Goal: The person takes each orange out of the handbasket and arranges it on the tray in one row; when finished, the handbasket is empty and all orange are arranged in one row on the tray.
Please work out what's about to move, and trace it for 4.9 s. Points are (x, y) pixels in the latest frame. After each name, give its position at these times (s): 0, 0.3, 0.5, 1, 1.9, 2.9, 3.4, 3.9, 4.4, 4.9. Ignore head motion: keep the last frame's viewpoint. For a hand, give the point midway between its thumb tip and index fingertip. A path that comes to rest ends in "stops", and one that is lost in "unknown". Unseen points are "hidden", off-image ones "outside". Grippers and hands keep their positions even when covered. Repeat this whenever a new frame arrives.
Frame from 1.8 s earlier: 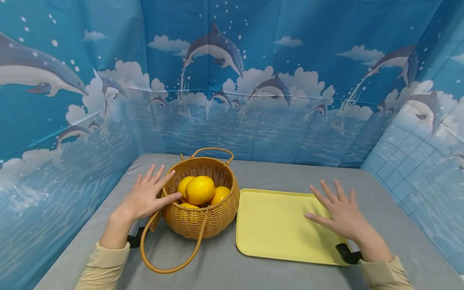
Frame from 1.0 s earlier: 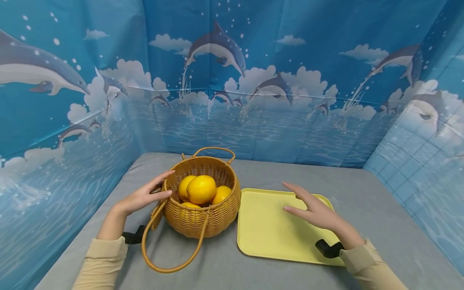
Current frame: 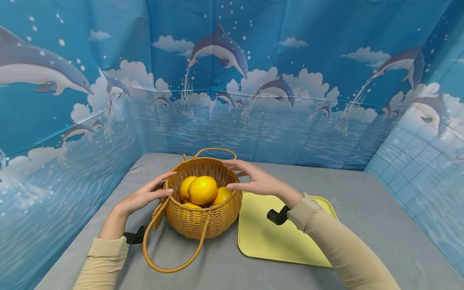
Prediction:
orange: (203, 190) (203, 190) (203, 190) (203, 190) (203, 191) (203, 191) (207, 176) (230, 157) (259, 170) (261, 186)
right hand: (233, 174) (223, 176) (221, 179) (213, 182) (208, 186) (208, 189) (212, 175) (238, 154) (267, 166) (269, 181)

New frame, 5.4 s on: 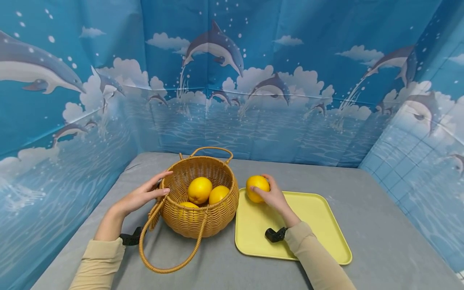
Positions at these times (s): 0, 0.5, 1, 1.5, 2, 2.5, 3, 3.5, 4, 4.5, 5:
orange: (257, 188) (256, 191) (253, 191) (249, 194) stops
right hand: (263, 181) (261, 183) (260, 187) (263, 184) (258, 172) (232, 166) (214, 178) (208, 181) (206, 185) (204, 188) (204, 192)

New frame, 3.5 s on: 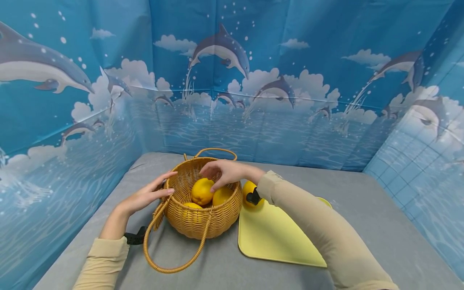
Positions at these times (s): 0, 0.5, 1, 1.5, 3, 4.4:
right hand: (213, 182) (209, 186) (208, 189) (208, 193) (209, 189) (206, 196)

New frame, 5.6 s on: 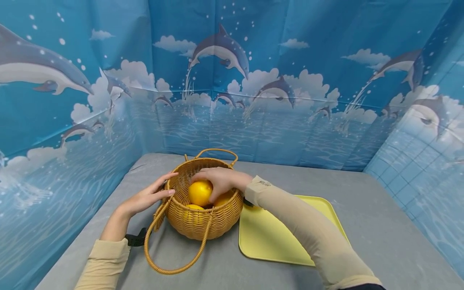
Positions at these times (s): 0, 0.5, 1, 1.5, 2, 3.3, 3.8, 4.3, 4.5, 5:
orange: (201, 193) (208, 184) (237, 171) (270, 176) (282, 182) (284, 193) (283, 197) (284, 199) (285, 200) (285, 202)
right hand: (206, 192) (215, 182) (248, 169) (280, 176) (292, 181) (294, 193) (291, 195) (289, 195) (289, 197) (291, 200)

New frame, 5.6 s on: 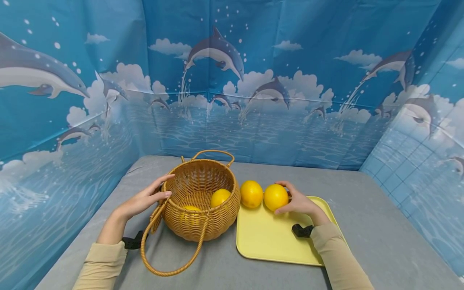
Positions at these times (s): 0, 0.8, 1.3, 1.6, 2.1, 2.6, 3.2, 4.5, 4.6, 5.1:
right hand: (283, 196) (281, 195) (284, 194) (285, 194) (288, 179) (242, 161) (217, 181) (219, 196) stops

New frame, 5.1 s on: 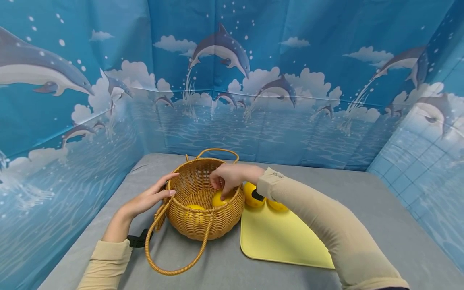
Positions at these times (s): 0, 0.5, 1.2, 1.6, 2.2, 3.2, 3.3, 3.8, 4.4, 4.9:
orange: (221, 199) (217, 200) (212, 199) (211, 199) (210, 199) (209, 198) (209, 198) (210, 198) (209, 197) (213, 190)
right hand: (226, 194) (222, 193) (218, 195) (215, 195) (213, 198) (212, 199) (212, 200) (214, 200) (214, 199) (217, 188)

